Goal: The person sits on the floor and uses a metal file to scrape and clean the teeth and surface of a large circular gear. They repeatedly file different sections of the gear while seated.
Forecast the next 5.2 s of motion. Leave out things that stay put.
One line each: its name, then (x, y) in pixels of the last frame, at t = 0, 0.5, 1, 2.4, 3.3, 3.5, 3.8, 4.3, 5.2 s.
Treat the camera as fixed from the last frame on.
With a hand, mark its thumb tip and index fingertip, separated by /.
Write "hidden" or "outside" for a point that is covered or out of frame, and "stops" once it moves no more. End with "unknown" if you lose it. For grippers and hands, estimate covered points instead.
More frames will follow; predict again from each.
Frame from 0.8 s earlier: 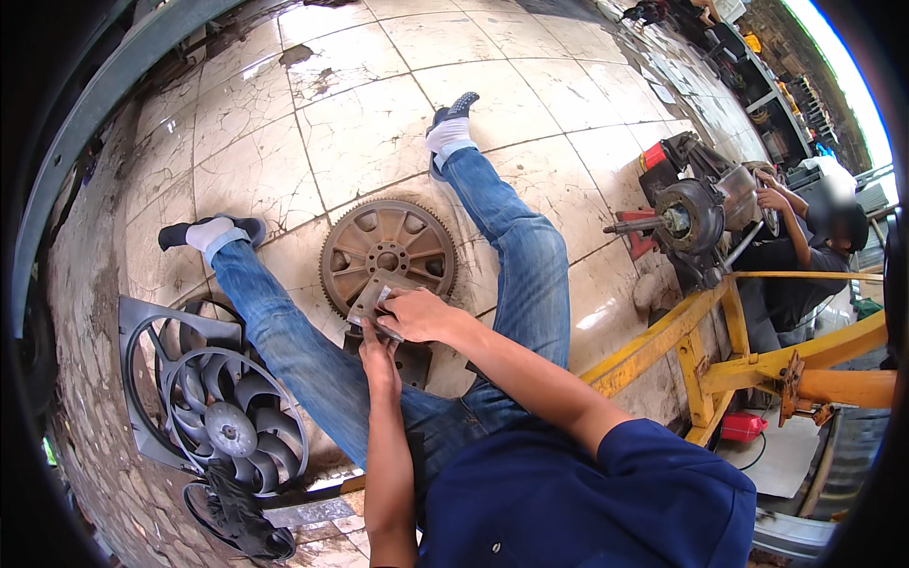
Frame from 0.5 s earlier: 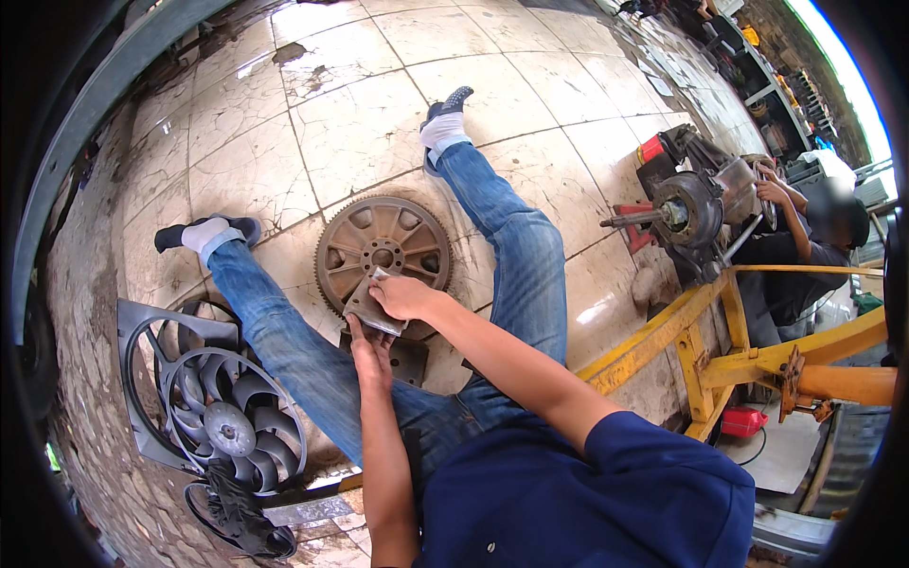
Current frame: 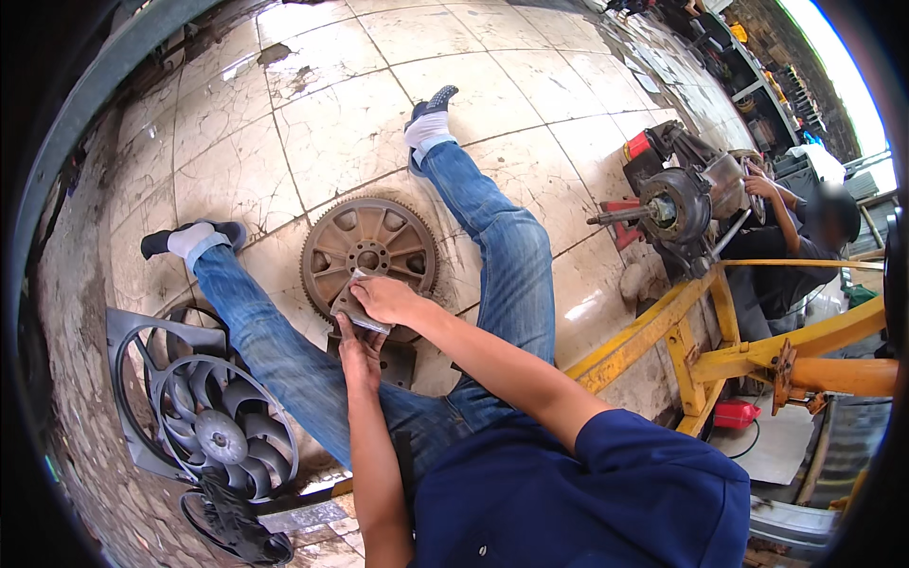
left hand: (337, 316)/(358, 305) (338, 313)/(360, 304) (338, 313)/(372, 312) (335, 313)/(368, 304) (363, 310)/(381, 310) (362, 310)/(383, 310) (362, 311)/(382, 309) (372, 314)/(385, 317) (377, 314)/(391, 316)

